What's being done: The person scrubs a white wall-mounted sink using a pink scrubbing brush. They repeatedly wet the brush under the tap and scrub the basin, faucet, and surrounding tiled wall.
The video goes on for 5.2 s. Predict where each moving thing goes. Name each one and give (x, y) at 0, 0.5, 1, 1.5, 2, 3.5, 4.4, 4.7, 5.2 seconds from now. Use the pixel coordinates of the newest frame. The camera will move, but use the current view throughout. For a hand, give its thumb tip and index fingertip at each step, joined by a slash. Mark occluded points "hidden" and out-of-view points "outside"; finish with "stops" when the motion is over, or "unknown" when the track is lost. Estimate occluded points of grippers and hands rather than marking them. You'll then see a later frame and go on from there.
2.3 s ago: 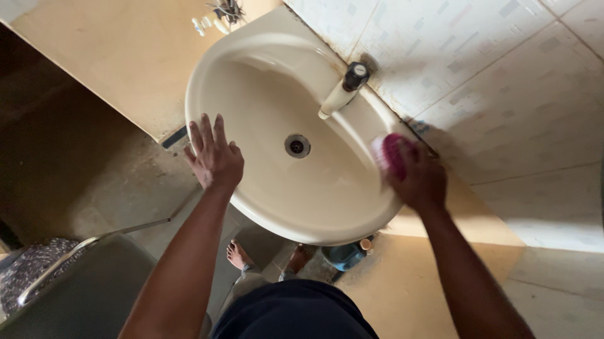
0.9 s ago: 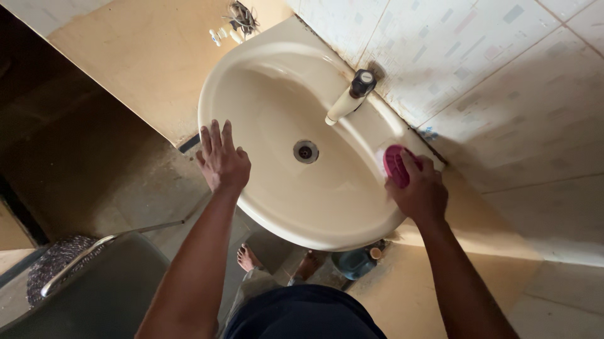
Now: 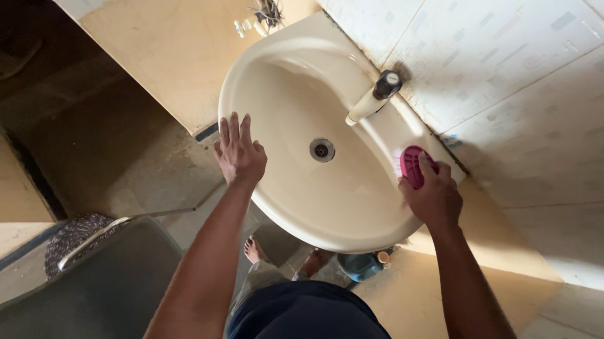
pink scrubbing brush: (413, 167) (411, 146) (415, 145) (396, 137) (387, 111) (406, 149) (395, 117) (383, 126) (395, 112)
left hand: (254, 144)/(246, 116) (254, 146)/(246, 118) (254, 145)/(246, 117) (242, 112)/(226, 79) (243, 89)/(226, 59) (243, 88)/(229, 59) (244, 93)/(229, 62) stops
right hand: (400, 182)/(422, 154) (398, 163)/(420, 135) (403, 161)/(421, 133) (384, 155)/(402, 126) (385, 129)/(400, 102) (383, 156)/(418, 143) (372, 129)/(404, 110) (365, 141)/(393, 119) (372, 124)/(405, 106)

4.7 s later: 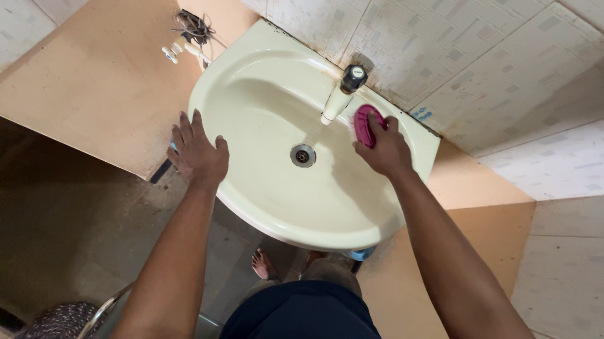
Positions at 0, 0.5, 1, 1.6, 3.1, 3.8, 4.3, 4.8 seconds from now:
pink scrubbing brush: (367, 126) (372, 109) (380, 141) (381, 136) (343, 180) (314, 209) (285, 209) (356, 221)
left hand: (220, 141)/(194, 112) (220, 143)/(193, 112) (220, 142)/(194, 111) (220, 143)/(194, 111) (220, 146)/(195, 113) (215, 141)/(196, 113) (206, 140)/(192, 112) (209, 142)/(197, 115)
right hand: (356, 146)/(373, 116) (356, 128)/(378, 101) (364, 155)/(387, 131) (366, 152)/(390, 125) (341, 198)/(347, 173) (328, 222)/(313, 203) (288, 223)/(273, 191) (363, 239)/(330, 207)

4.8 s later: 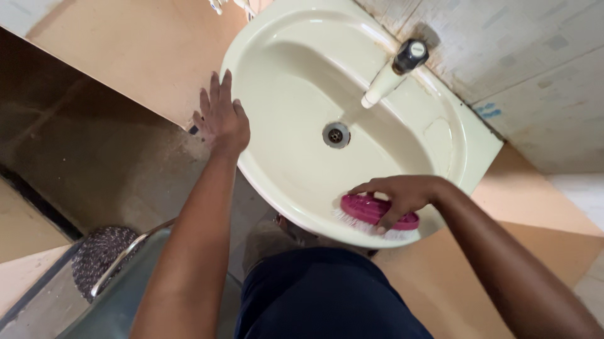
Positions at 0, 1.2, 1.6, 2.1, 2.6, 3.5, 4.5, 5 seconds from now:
pink scrubbing brush: (377, 214) (250, 140) (318, 190) (271, 148) (257, 127) (316, 18) outside outside
left hand: (236, 106)/(226, 74) (226, 103)/(224, 83) (227, 101)/(226, 85) (226, 100)/(225, 83) (229, 101)/(195, 62) (242, 67)/(225, 39) stops
right hand: (382, 235)/(352, 194) (240, 165)/(261, 124) (308, 208)/(321, 175) (261, 155)/(276, 135) (252, 141)/(263, 114) (303, 37)/(318, 4) (269, 25)/outside (308, 22)/outside

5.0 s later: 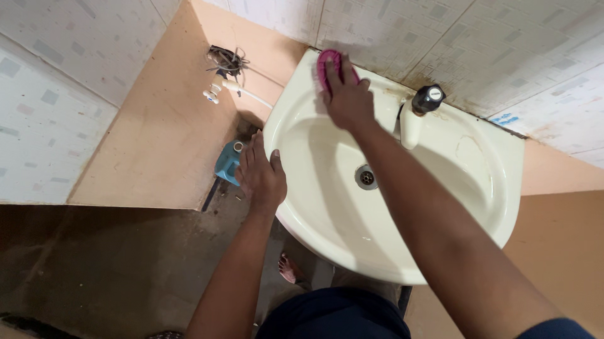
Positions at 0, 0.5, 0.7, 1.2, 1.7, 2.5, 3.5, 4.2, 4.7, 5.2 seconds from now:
pink scrubbing brush: (331, 72) (287, 147) (296, 155) (352, 167) (338, 160) (318, 185) (363, 229) (494, 179) (498, 176) (465, 138)
left hand: (277, 154)/(259, 133) (275, 156)/(258, 131) (275, 153)/(258, 130) (273, 153)/(256, 131) (272, 152)/(255, 130) (272, 153)/(256, 131) (328, 193)/(322, 175) (324, 188)/(321, 172) (323, 188)/(319, 172) (317, 188)/(312, 165)
right hand: (323, 96)/(328, 63) (286, 166)/(295, 133) (293, 171)/(303, 140) (340, 182)/(353, 156) (331, 172)/(338, 151) (320, 202)/(319, 176) (371, 249)/(359, 222) (500, 205)/(490, 173) (497, 201)/(494, 167) (460, 163)/(464, 132)

